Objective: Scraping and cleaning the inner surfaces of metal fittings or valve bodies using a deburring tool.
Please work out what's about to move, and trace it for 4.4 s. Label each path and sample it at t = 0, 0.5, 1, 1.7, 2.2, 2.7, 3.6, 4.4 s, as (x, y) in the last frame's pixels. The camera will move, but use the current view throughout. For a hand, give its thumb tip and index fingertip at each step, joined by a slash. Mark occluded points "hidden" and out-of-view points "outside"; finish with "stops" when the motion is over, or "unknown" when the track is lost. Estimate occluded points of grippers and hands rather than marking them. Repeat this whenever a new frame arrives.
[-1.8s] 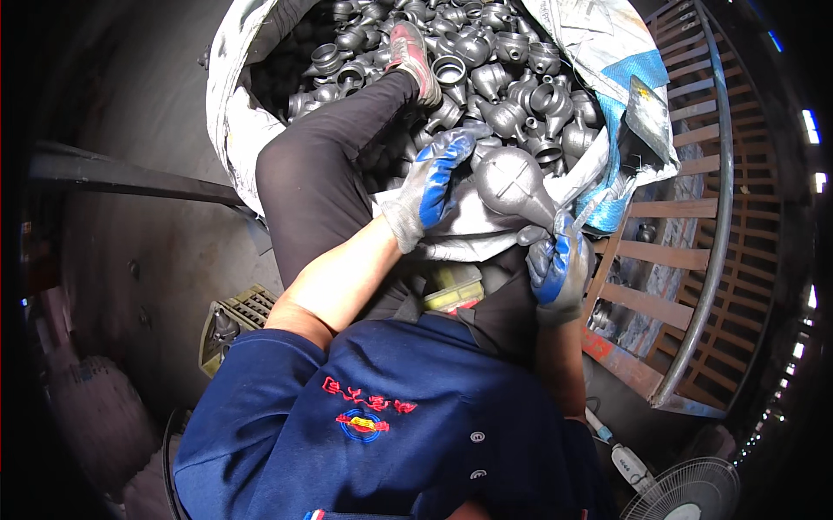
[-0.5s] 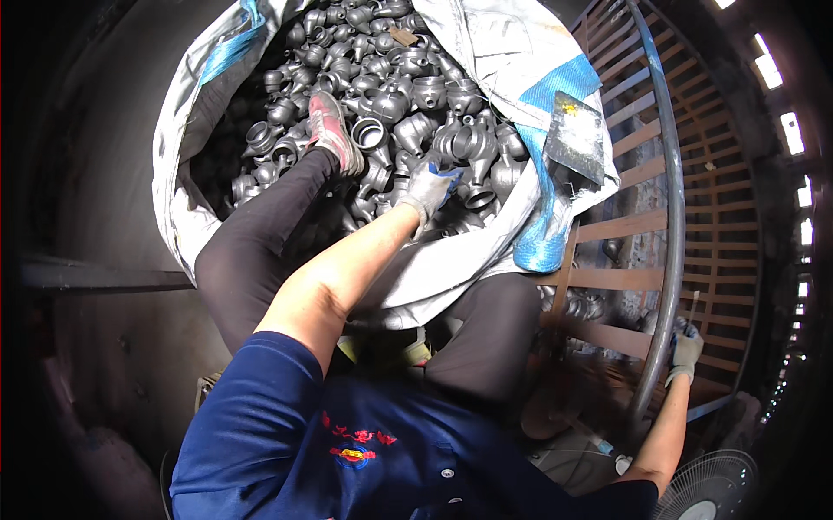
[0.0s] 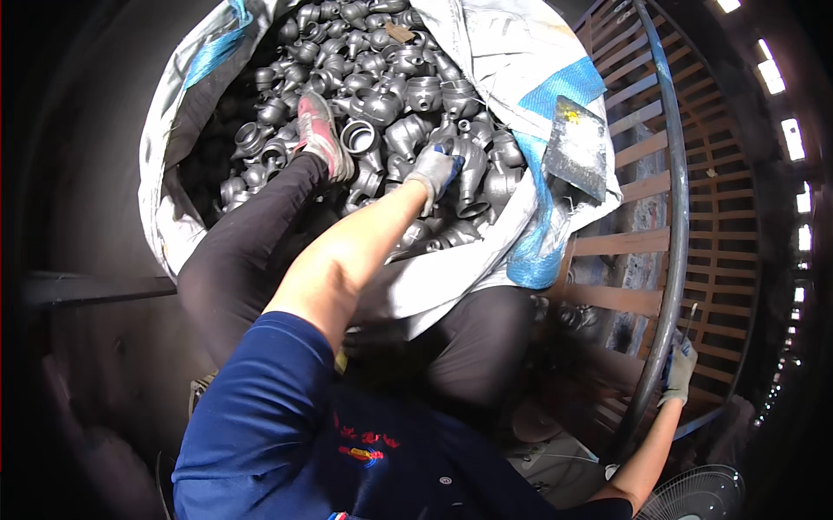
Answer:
gray cast metal valve body: (469, 165) (409, 245) (391, 280) (407, 258) (400, 256) (395, 260) (403, 264) (386, 265)
flat metal deburring scraper: (690, 320) (701, 401) (514, 264) (502, 262) (493, 268) (491, 275) (494, 270) (479, 284)
left hand: (462, 158)/(457, 157) (400, 222)/(405, 229) (337, 238)/(359, 235) (360, 238)/(376, 225) (357, 229)/(370, 221) (350, 222)/(365, 237) (339, 230)/(371, 225) (374, 261)/(372, 223)
right hand: (673, 338)/(671, 328) (638, 390)/(647, 353) (461, 291)/(466, 267) (474, 277)/(464, 262) (468, 275)/(461, 275) (462, 279)/(454, 264) (475, 276)/(465, 264) (449, 288)/(443, 280)

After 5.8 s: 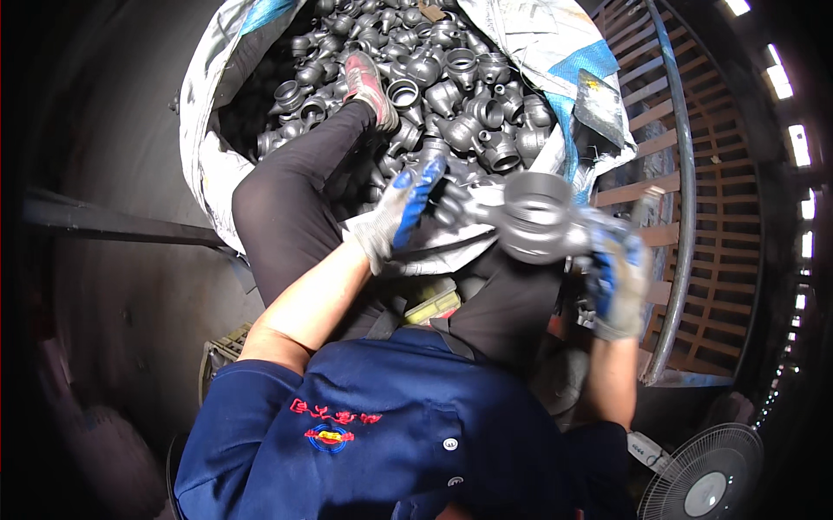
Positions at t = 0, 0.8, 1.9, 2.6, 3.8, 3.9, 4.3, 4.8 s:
gray cast metal valve body: hidden (519, 122) (469, 148) (450, 171) (449, 161) (451, 162) (447, 173) (444, 176)
flat metal deburring scraper: (643, 212) (679, 287) (596, 239) (554, 179) (542, 180) (543, 179) (540, 186) (528, 188)
left hand: (436, 182)/(445, 179) (535, 137)/(526, 133) (431, 136)/(436, 131) (422, 160)/(432, 137) (400, 139)/(414, 133) (401, 139)/(416, 132) (412, 139)/(421, 135) (412, 132)/(416, 142)
right hand: (608, 234)/(597, 215) (669, 302)/(667, 303) (605, 264)/(599, 233) (514, 207)/(518, 185) (498, 200)/(500, 177) (499, 200)/(499, 182) (505, 194)/(498, 194) (497, 194)/(494, 180)

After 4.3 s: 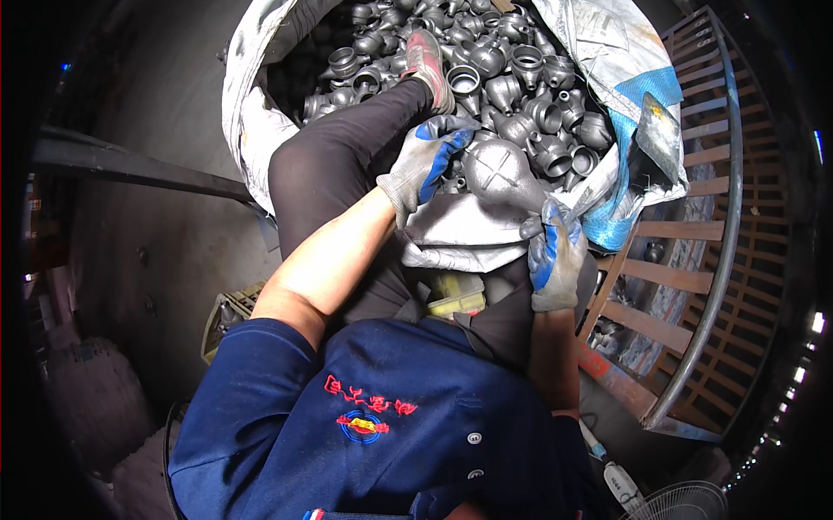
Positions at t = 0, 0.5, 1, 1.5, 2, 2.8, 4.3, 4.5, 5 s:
gray cast metal valve body: (498, 173) (495, 175) (497, 176) (487, 171) (483, 162) (472, 163) (472, 167) (473, 168) (482, 184)
flat metal deburring scraper: (590, 205) (578, 206) (576, 208) (555, 209) (547, 216) (517, 186) (503, 194) (509, 190) (529, 191)
left hand: (469, 131)/(478, 128) (470, 124)/(472, 135) (466, 126)/(472, 143) (463, 119)/(480, 125) (459, 115)/(497, 125) (475, 144)/(506, 144) (478, 155)/(498, 142) (492, 165)/(512, 147) (499, 192)/(516, 165)
right hand: (553, 207)/(546, 205) (546, 205)/(545, 190) (553, 208)/(545, 206) (539, 214)/(525, 222) (528, 230)/(498, 230) (515, 239)/(524, 202) (535, 237)/(532, 211) (542, 236)/(535, 208) (497, 201)/(528, 164)

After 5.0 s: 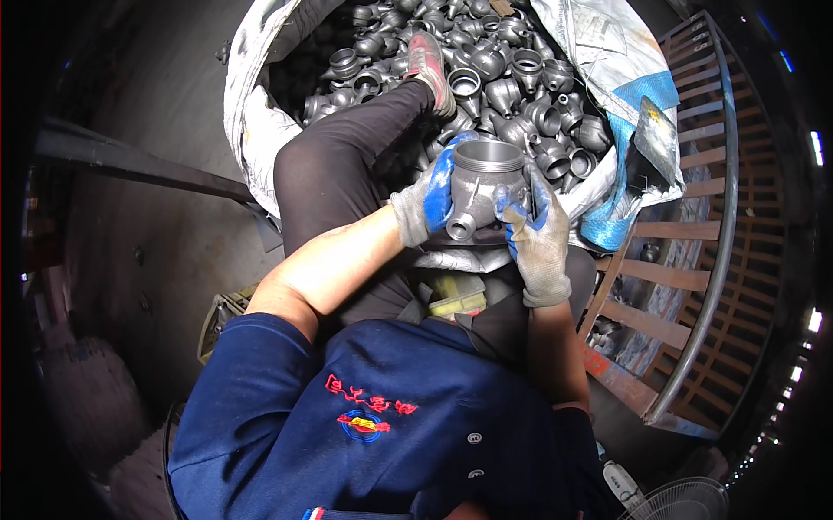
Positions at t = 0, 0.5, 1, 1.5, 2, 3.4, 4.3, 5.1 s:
gray cast metal valve body: (487, 185) (490, 189) (491, 191) (484, 186) (479, 171) (549, 203) hidden hidden
flat metal deburring scraper: (532, 192) (537, 175) (536, 182) (546, 191) (504, 221) (631, 232) (698, 324) (748, 372)
left hand: (504, 193)/(520, 167) (493, 160)/(517, 164) (500, 172)/(520, 169) (504, 203)/(520, 169) (484, 168)/(510, 157) (508, 176)/(517, 180) (529, 170)/(526, 138) (516, 133)/(514, 129)
right hand: (501, 202)/(531, 166) (499, 214)/(521, 175) (501, 219)/(524, 170) (512, 215)/(525, 181) (500, 246)/(513, 213) (608, 234)/(606, 223) (687, 337)/(686, 339) (730, 349)/(735, 323)

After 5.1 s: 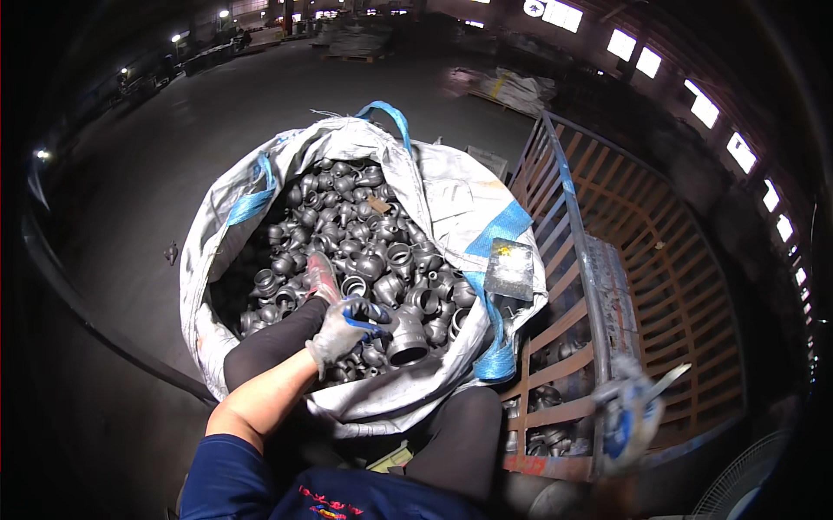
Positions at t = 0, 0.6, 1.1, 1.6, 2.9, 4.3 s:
gray cast metal valve body: (405, 335) (388, 350) (373, 355) (378, 363) (391, 355) (371, 348)
flat metal deburring scraper: (665, 382) (467, 343) (450, 353) (452, 361) (455, 361) (462, 351)
left hand: (383, 323)/(382, 320) (346, 332)/(351, 320) (348, 330)/(357, 314) (351, 338)/(362, 322) (359, 334)/(365, 337) (343, 320)/(381, 320)
right hand: (628, 384)/(623, 362) (441, 357)/(438, 361) (409, 383)/(415, 358) (413, 387)/(419, 366) (427, 379)/(426, 367) (428, 363)/(422, 361)

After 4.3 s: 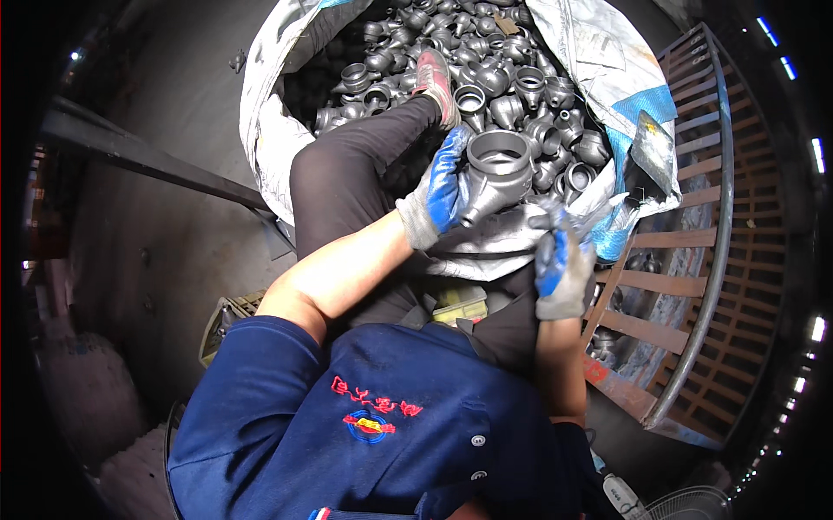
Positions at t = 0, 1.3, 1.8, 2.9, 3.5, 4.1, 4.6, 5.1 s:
gray cast metal valve body: (496, 172) (512, 182) (508, 190) (508, 194) (510, 191) (496, 184) (468, 196) (373, 209)
flat metal deburring scraper: (600, 214) (585, 225) (589, 214) (595, 208) (599, 202) (636, 197) (607, 237) (613, 230)
left hand: (469, 127)/(518, 141) (481, 160)/(492, 157) (478, 149)/(491, 158) (479, 147)/(493, 163) (482, 154)/(490, 157) (462, 152)/(454, 170) (431, 166)/(423, 184) (317, 200)/(329, 203)
right hand: (559, 213)/(549, 208) (544, 230)/(545, 214) (563, 220)/(553, 209) (537, 236)/(562, 200) (565, 205)/(559, 197) (616, 199)/(578, 190) (539, 197)/(548, 166) (566, 223)/(559, 196)

